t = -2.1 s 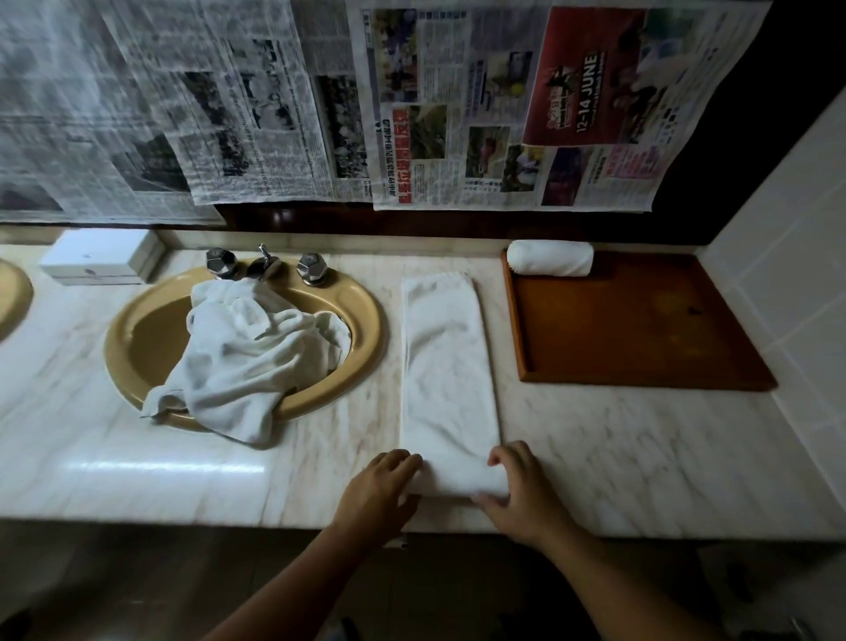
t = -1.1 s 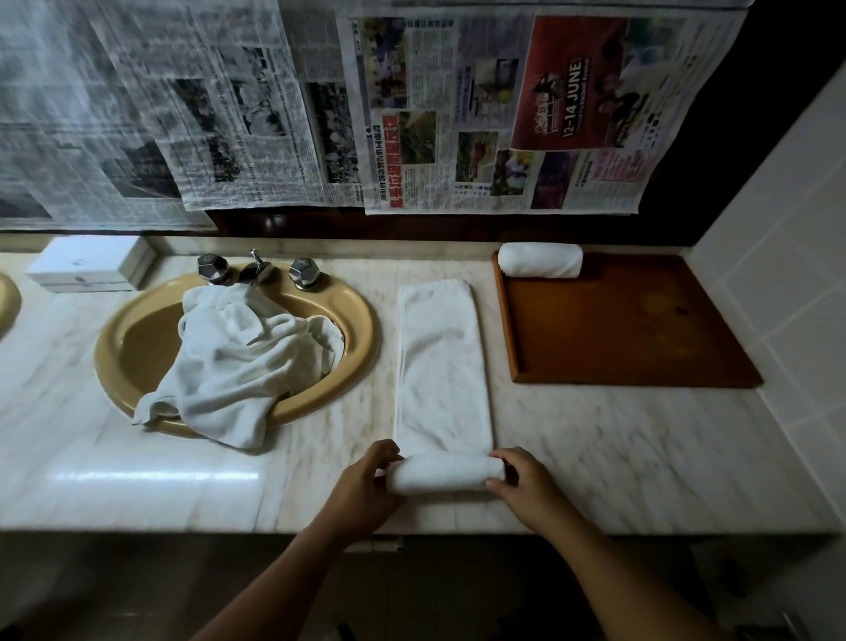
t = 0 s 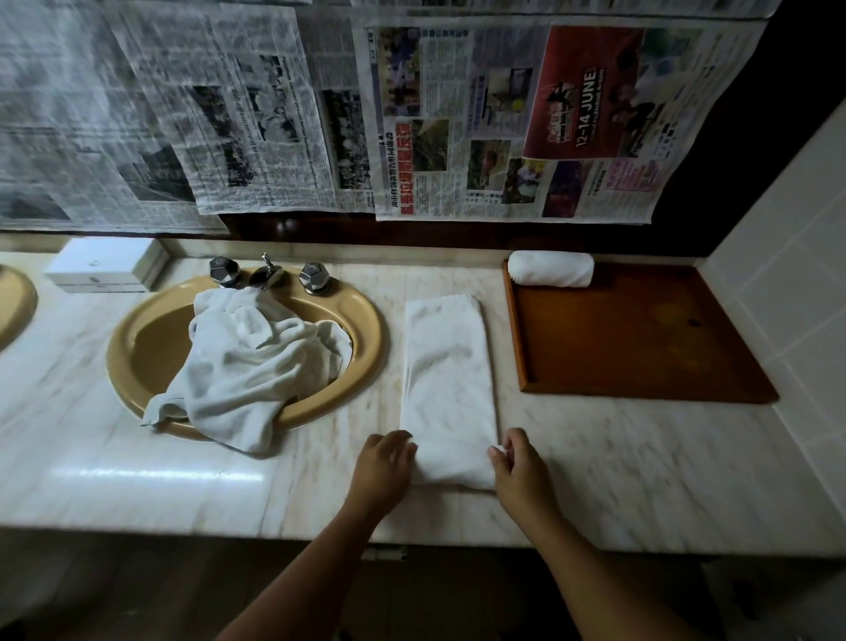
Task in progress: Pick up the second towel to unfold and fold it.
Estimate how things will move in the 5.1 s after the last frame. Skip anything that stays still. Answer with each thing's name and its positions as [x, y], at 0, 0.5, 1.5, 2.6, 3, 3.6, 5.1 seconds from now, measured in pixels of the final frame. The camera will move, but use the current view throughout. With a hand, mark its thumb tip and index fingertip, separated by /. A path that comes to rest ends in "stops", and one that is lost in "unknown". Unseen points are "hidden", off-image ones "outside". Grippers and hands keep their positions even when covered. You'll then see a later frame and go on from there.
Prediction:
left hand: [411, 443]/[408, 434] [412, 446]/[407, 437] [407, 482]/[406, 447] [407, 443]/[402, 452] [409, 440]/[394, 463] [411, 493]/[410, 449] [416, 446]/[417, 430]
right hand: [491, 449]/[500, 453] [496, 497]/[493, 458] [494, 482]/[489, 448] [491, 439]/[493, 462] [479, 494]/[489, 445] [493, 485]/[493, 436] [491, 464]/[490, 431]

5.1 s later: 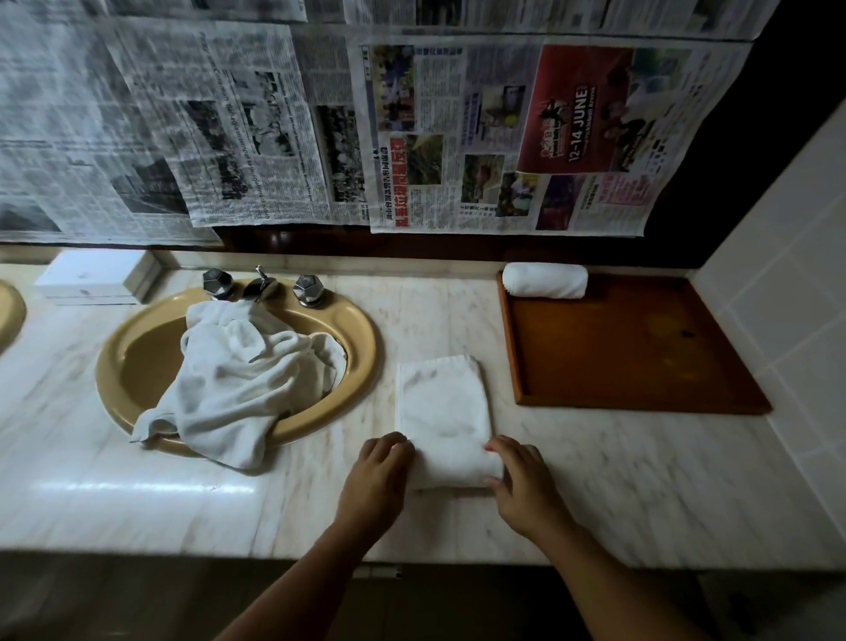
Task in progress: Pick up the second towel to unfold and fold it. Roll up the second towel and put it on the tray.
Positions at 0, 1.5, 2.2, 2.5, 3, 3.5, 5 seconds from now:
white hand towel: [446, 426] [453, 459] [455, 441] [453, 444] [454, 439] [467, 428] [545, 310]
left hand: [411, 463]/[412, 446] [411, 489]/[407, 446] [417, 432]/[409, 429] [419, 438]/[409, 437] [408, 415]/[400, 418] [432, 468]/[429, 415] [519, 336]/[517, 301]
right hand: [487, 480]/[485, 446] [482, 499]/[485, 459] [486, 436]/[496, 422] [492, 439]/[497, 423] [482, 462]/[484, 418] [475, 427]/[478, 401] [562, 339]/[538, 299]

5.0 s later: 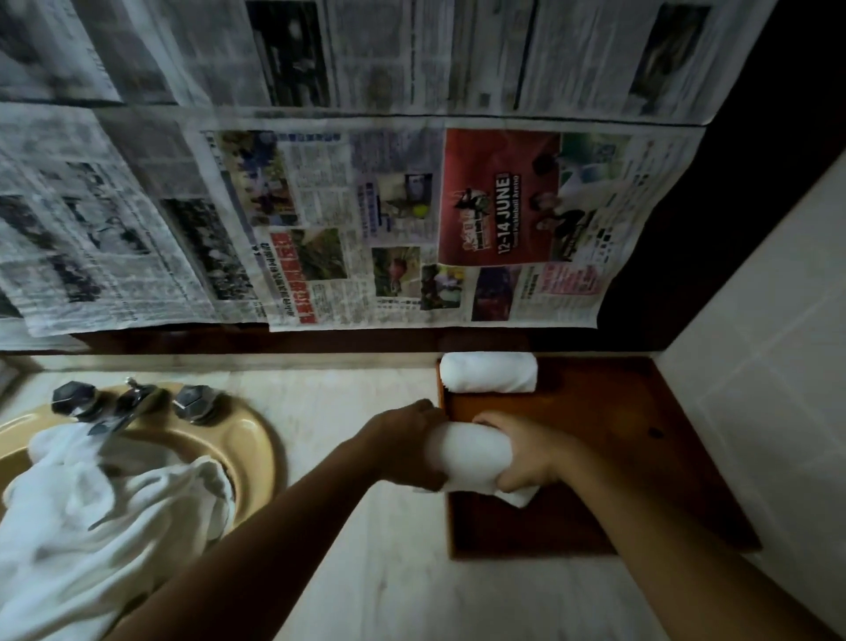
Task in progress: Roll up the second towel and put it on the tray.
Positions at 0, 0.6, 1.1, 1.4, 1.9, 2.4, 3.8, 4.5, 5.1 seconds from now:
white hand towel: [471, 457] [492, 400] [495, 398] [497, 398] [502, 397] [501, 413] stops
white hand towel: hidden hidden hidden hidden hidden hidden [95, 401] outside [54, 35]
left hand: [444, 482]/[446, 423] [468, 421]/[471, 387] [481, 433]/[474, 389] [494, 424]/[471, 389] [488, 419]/[480, 388] [317, 435]/[320, 426] [70, 343]/[67, 339] unknown
right hand: [497, 488]/[470, 423] [526, 447]/[507, 398] [511, 440]/[506, 394] [504, 430]/[507, 390] [519, 425]/[517, 394] [426, 422]/[413, 406] [146, 251]/[97, 262] unknown

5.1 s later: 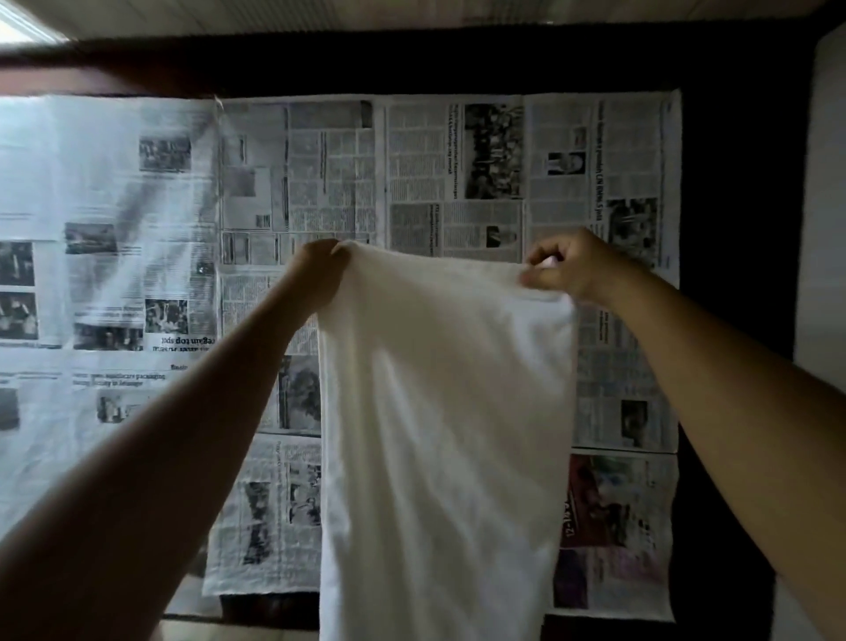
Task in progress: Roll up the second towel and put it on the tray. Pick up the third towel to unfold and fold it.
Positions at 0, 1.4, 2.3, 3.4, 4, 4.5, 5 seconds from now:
white hand towel: [443, 449] [461, 472] [451, 467] [451, 532] outside outside outside
left hand: [342, 246]/[356, 255] [436, 313]/[440, 309] [400, 304]/[393, 306] [405, 356]/[405, 356] outside outside outside
right hand: [515, 279]/[524, 277] [448, 306]/[463, 299] [488, 310]/[523, 318] [479, 356]/[483, 356] outside outside outside

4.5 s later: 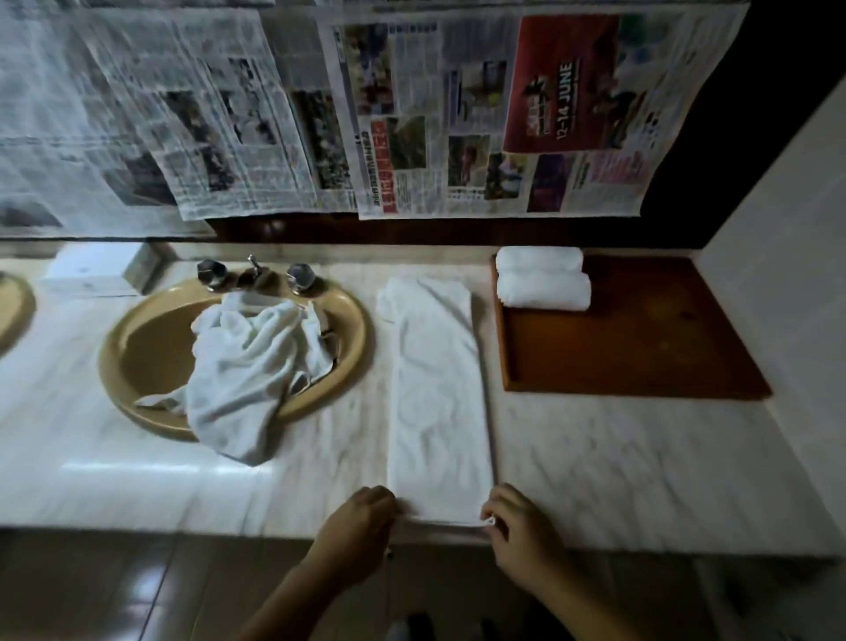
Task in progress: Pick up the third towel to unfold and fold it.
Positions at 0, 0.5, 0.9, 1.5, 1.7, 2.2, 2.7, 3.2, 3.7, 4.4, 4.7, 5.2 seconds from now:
white hand towel: [438, 399] [437, 409] stops
left hand: [395, 517]/[409, 512] [392, 516]/[399, 510] [392, 520]/[398, 519] [392, 536]/[403, 522] [396, 522]/[400, 507] [398, 505]/[395, 501] [393, 520]/[395, 514] [393, 520]/[394, 503] [389, 496]/[388, 506] [387, 522]/[389, 507] [387, 527]/[392, 502] [389, 505]/[389, 491]
right hand: [486, 525]/[487, 526] [490, 525]/[485, 516] [490, 530]/[494, 532] [489, 531]/[485, 521] [493, 519]/[488, 512] [490, 509]/[493, 515] [486, 529]/[485, 514] [492, 510]/[487, 501] [486, 494]/[490, 506] [481, 524]/[484, 507] [482, 524]/[484, 496] [489, 496]/[489, 482]

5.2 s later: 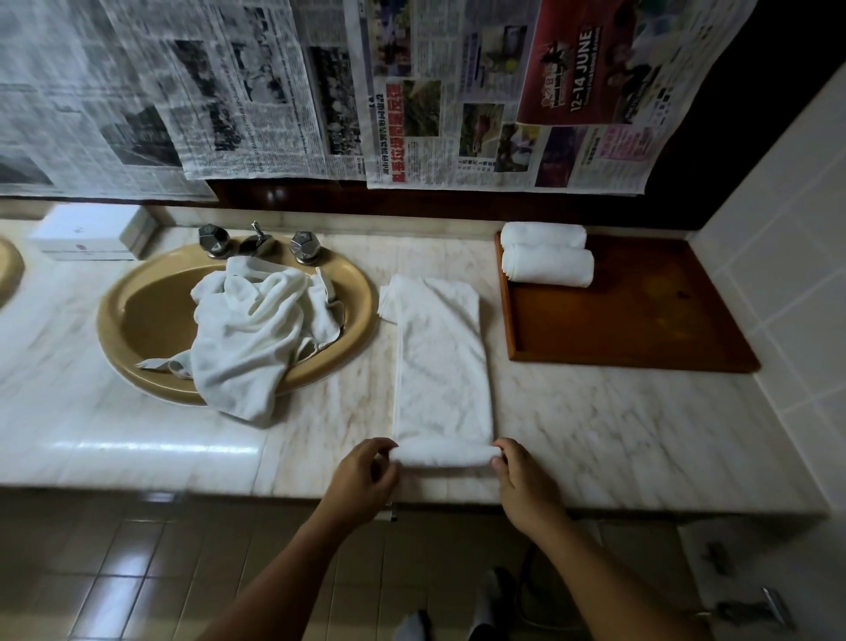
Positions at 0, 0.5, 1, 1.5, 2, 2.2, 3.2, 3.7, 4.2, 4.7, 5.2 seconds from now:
white hand towel: [442, 375] [442, 381] [444, 384] [445, 386] [446, 389] [446, 389] [443, 392] [443, 392] [457, 359] [458, 140] [472, 153]
left hand: [400, 462]/[400, 450] [399, 442]/[397, 452] [399, 442]/[388, 456] [402, 456]/[406, 447] [418, 466]/[409, 449] [409, 468]/[411, 451] [406, 468]/[409, 459] [397, 483]/[406, 456] [409, 344]/[416, 330] outside [409, 134]/[423, 101]
right hand: [496, 455]/[495, 443] [496, 446]/[494, 452] [493, 446]/[506, 464] [496, 456]/[491, 457] [489, 456]/[489, 452] [474, 474]/[485, 458] [488, 472]/[488, 464] [488, 492]/[490, 459] [503, 348]/[517, 356] outside [536, 152]/[533, 163]

